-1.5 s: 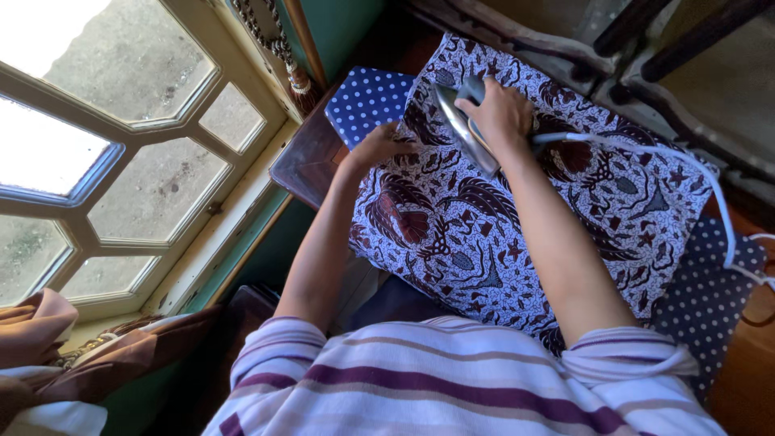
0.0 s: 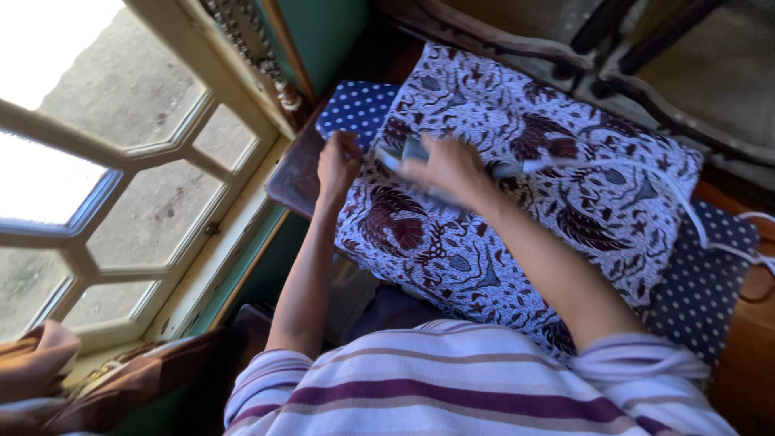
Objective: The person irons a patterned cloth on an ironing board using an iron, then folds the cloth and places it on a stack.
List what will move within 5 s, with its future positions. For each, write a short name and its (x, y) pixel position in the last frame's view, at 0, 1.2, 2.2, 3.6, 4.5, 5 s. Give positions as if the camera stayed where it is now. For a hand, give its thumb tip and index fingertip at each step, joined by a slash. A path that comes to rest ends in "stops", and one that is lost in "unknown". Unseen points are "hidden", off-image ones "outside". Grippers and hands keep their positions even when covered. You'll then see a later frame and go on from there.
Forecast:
patterned batik cloth: (515, 200) (503, 201) (503, 201) (516, 220) (507, 205) (504, 205)
gray corded clothes iron: (436, 172) (565, 192) (660, 247) (729, 297) (714, 294) (645, 236)
left hand: (354, 145)/(351, 136) (453, 159)/(448, 131) (456, 153)/(451, 126) (438, 64)/(414, 57) (501, 177)/(504, 148) (484, 166)/(487, 145)
right hand: (403, 170)/(426, 158) (552, 173)/(577, 176) (662, 221)/(681, 232) (724, 162)/(739, 159) (716, 235)/(737, 223) (659, 220)/(683, 220)

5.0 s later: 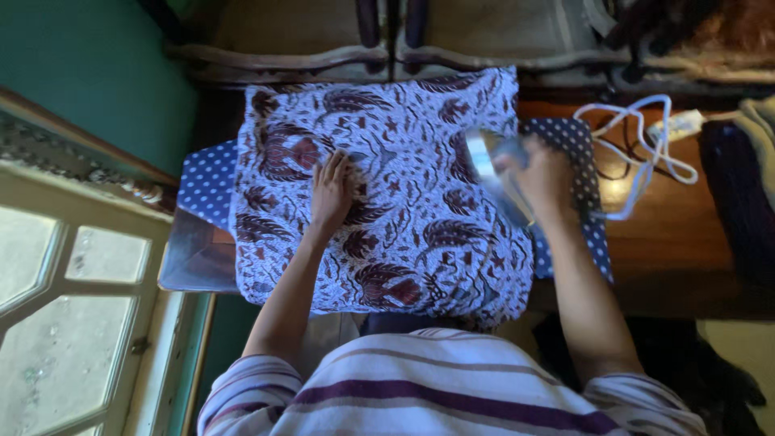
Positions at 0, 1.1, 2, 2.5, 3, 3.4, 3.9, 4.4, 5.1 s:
patterned batik cloth: (385, 200) (366, 196) (359, 196) (368, 194) stops
gray corded clothes iron: (509, 176) (311, 189) (289, 177) (366, 167) (398, 230) (432, 151) (438, 230) (490, 181) (558, 179)
left hand: (350, 174)/(345, 155) (215, 204)/(200, 185) (213, 200)/(207, 185) (275, 184)/(282, 161) (310, 173)/(297, 152) (312, 172)/(299, 150) (308, 172)/(296, 149) (313, 172)/(300, 150) (314, 172)/(302, 153)
right hand: (499, 160)/(520, 151) (274, 193)/(289, 173) (257, 181)/(272, 160) (341, 156)/(357, 138) (370, 231)/(387, 210) (407, 137)/(426, 130) (415, 227)/(437, 209) (470, 160)/(495, 153) (549, 153)/(576, 131)

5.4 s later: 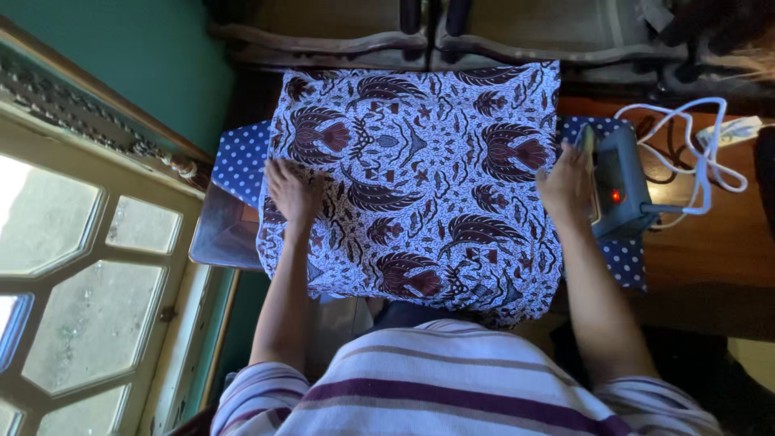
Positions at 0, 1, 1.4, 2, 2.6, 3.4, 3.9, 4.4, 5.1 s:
patterned batik cloth: (414, 191) (421, 166) (406, 161) (406, 161) (422, 164) (414, 152) (403, 164) (394, 157) (394, 157)
gray corded clothes iron: (615, 182) (615, 182) (615, 182) (596, 171) (379, 184) (302, 171) (320, 167) (451, 157) (410, 179)
left hand: (323, 173)/(279, 155) (285, 58)/(268, 51) (367, 144)/(360, 116) (392, 160)/(382, 137) (280, 185)/(268, 174) (281, 194)/(276, 201) (280, 175)/(264, 162) (346, 149)/(334, 127) (334, 144)/(330, 124)
right hand: (544, 166)/(571, 144) (557, 49)/(572, 41) (489, 159)/(501, 128) (600, 149)/(620, 120) (370, 173)/(366, 147) (293, 168)/(298, 149) (306, 149)/(317, 122) (444, 131)/(462, 119) (403, 166)/(416, 156)

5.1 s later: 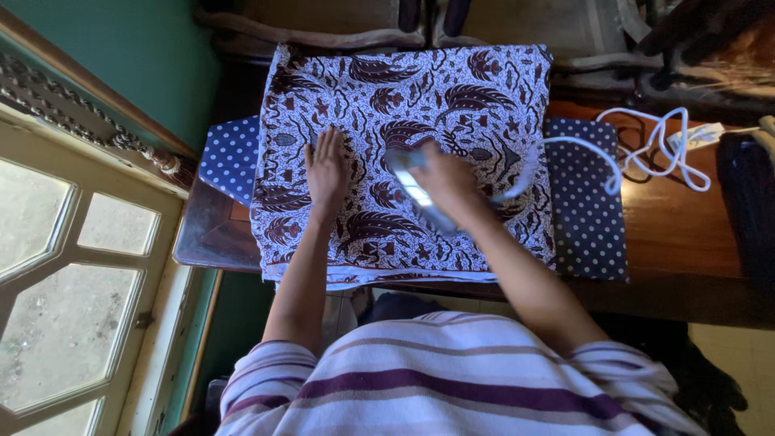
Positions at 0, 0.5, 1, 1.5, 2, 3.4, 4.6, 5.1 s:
patterned batik cloth: (403, 163) (403, 163) (403, 163) (403, 163) (409, 170) (406, 136) (393, 139) (401, 140)
gray corded clothes iron: (426, 188) (521, 159) (494, 206) (595, 174) (607, 183) (607, 183) (495, 162) (490, 190)
left hand: (341, 149)/(336, 128) (333, 148)/(331, 131) (334, 148)/(332, 130) (330, 155)/(324, 138) (297, 183)/(274, 176) (432, 191)/(448, 178) (459, 214)/(468, 203) (342, 204)/(345, 190)
right hand: (415, 173)/(427, 163) (509, 132)/(525, 124) (479, 189)/(497, 173) (587, 152)/(625, 125) (518, 160)/(542, 145) (564, 175)/(561, 173) (474, 141)/(494, 123) (458, 175)/(485, 160)

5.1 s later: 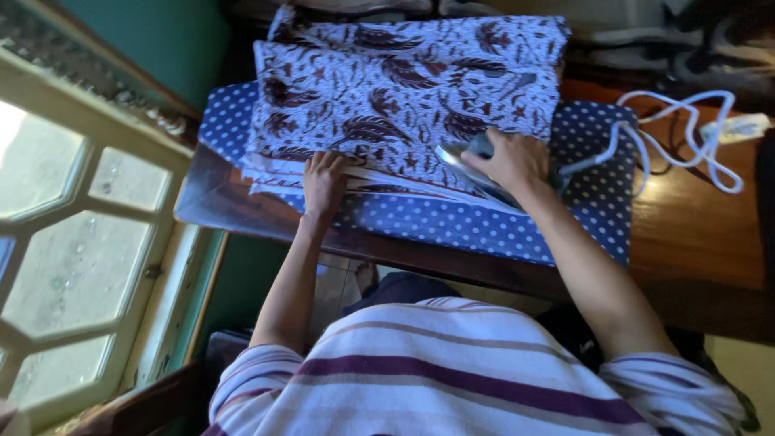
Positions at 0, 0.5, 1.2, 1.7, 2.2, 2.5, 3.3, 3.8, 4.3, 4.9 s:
gray corded clothes iron: (494, 170) (422, 167) (359, 144) (305, 142) (287, 115) (296, 172) (516, 160) (422, 147) (452, 142) (600, 166)
left hand: (344, 176)/(348, 162) (288, 178)/(288, 176) (264, 163)/(257, 168) (260, 164)/(246, 164) (252, 168)/(242, 166) (229, 161)/(227, 157) (346, 135)/(336, 111) (328, 133)/(326, 113) (331, 133)/(326, 113) (369, 200)/(367, 138)
right hand: (463, 153)/(492, 140) (396, 170)/(415, 145) (332, 135)/(353, 112) (287, 142)/(303, 118) (272, 108)/(292, 84) (279, 178)/(304, 157) (500, 141)/(527, 136) (402, 128)/(420, 126) (431, 121)/(449, 115) (589, 136)/(634, 126)

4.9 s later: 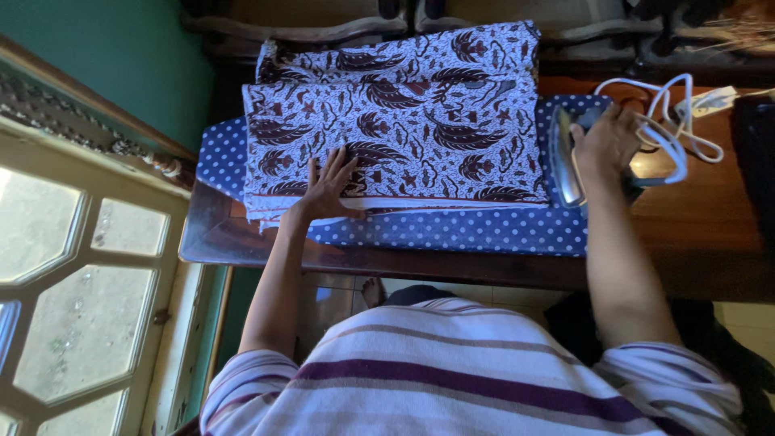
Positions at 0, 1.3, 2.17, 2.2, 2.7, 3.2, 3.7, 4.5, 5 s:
patterned batik cloth: (394, 131) (398, 134) (395, 161) (394, 160) (397, 181) (399, 138) (396, 137) (376, 176) (394, 194)
left hand: (362, 217)/(353, 156) (317, 139)/(320, 98) (297, 243)/(304, 233) (300, 252)/(313, 236) (315, 200)/(315, 161) (298, 86)/(285, 69) (330, 204)/(348, 160) (307, 254)/(314, 236) (302, 209)/(298, 169)
right hand: (569, 127)/(611, 112) (465, 119)/(479, 87) (460, 235)/(449, 232) (457, 240)/(448, 235) (468, 212)/(470, 190) (483, 82)/(496, 60) (449, 226)/(415, 174) (420, 259)/(401, 236) (462, 204)/(461, 160)

